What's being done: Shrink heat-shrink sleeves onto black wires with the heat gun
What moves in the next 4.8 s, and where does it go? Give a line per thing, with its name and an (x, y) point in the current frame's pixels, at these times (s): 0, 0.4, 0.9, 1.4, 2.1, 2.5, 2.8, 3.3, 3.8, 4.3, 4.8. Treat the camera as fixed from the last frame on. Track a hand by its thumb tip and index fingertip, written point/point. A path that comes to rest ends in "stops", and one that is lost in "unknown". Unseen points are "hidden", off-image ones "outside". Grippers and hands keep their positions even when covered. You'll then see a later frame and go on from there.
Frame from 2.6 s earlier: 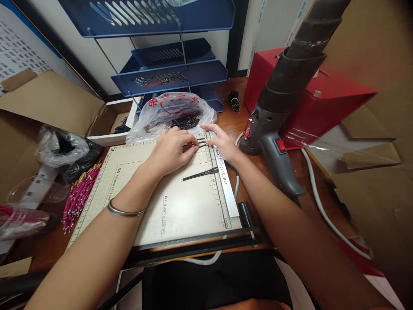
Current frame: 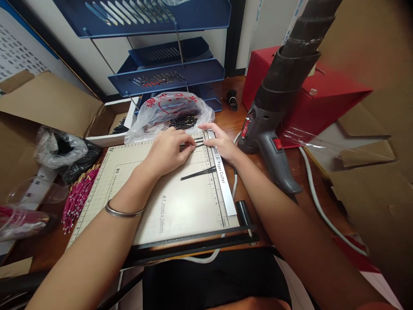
black wire with sleeve: (198, 173) (198, 173) (198, 173) (198, 173) (198, 173) (198, 173) (198, 173) (198, 173) (198, 173) (206, 170) (208, 169)
left hand: (193, 145)/(193, 148) (194, 145)/(193, 148) (195, 145)/(194, 148) (195, 146)/(194, 148) (195, 146)/(194, 149) (195, 146)/(194, 149) (195, 146)/(195, 148) (194, 145)/(194, 147) (193, 144)/(193, 146) (209, 162)/(207, 167) (208, 165)/(208, 170)

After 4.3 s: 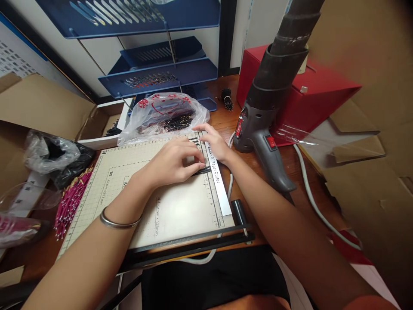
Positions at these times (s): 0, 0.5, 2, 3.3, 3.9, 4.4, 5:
black wire with sleeve: (201, 171) (203, 170) (193, 155) (192, 148) stops
left hand: (204, 163)/(202, 168) (203, 166)/(203, 170) (191, 155)/(191, 158) (189, 149)/(188, 152) stops
right hand: (200, 139)/(193, 132) (200, 139)/(193, 133) (198, 144)/(192, 133) (202, 149)/(191, 132) stops

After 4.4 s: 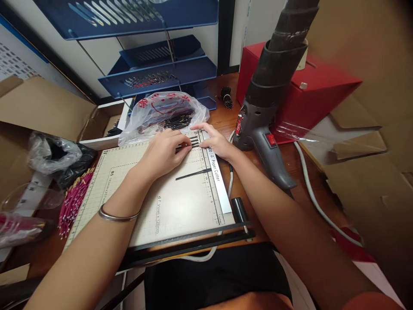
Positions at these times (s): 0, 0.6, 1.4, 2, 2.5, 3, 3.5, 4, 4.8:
black wire with sleeve: (193, 174) (193, 174) (193, 174) (203, 171) (197, 161) (194, 153) (193, 152) (193, 151) hidden
left hand: (189, 147)/(190, 149) (189, 146)/(189, 149) (191, 145)/(190, 147) (203, 168)/(203, 173) (196, 161)/(195, 165) (192, 152)/(191, 156) (189, 151)/(189, 154) (190, 150)/(190, 153) (201, 159)/(197, 161)

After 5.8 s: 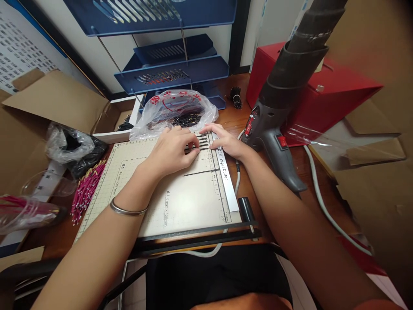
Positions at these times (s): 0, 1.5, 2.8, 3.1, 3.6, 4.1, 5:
black wire with sleeve: (201, 172) (201, 156) (202, 154) (202, 153) stops

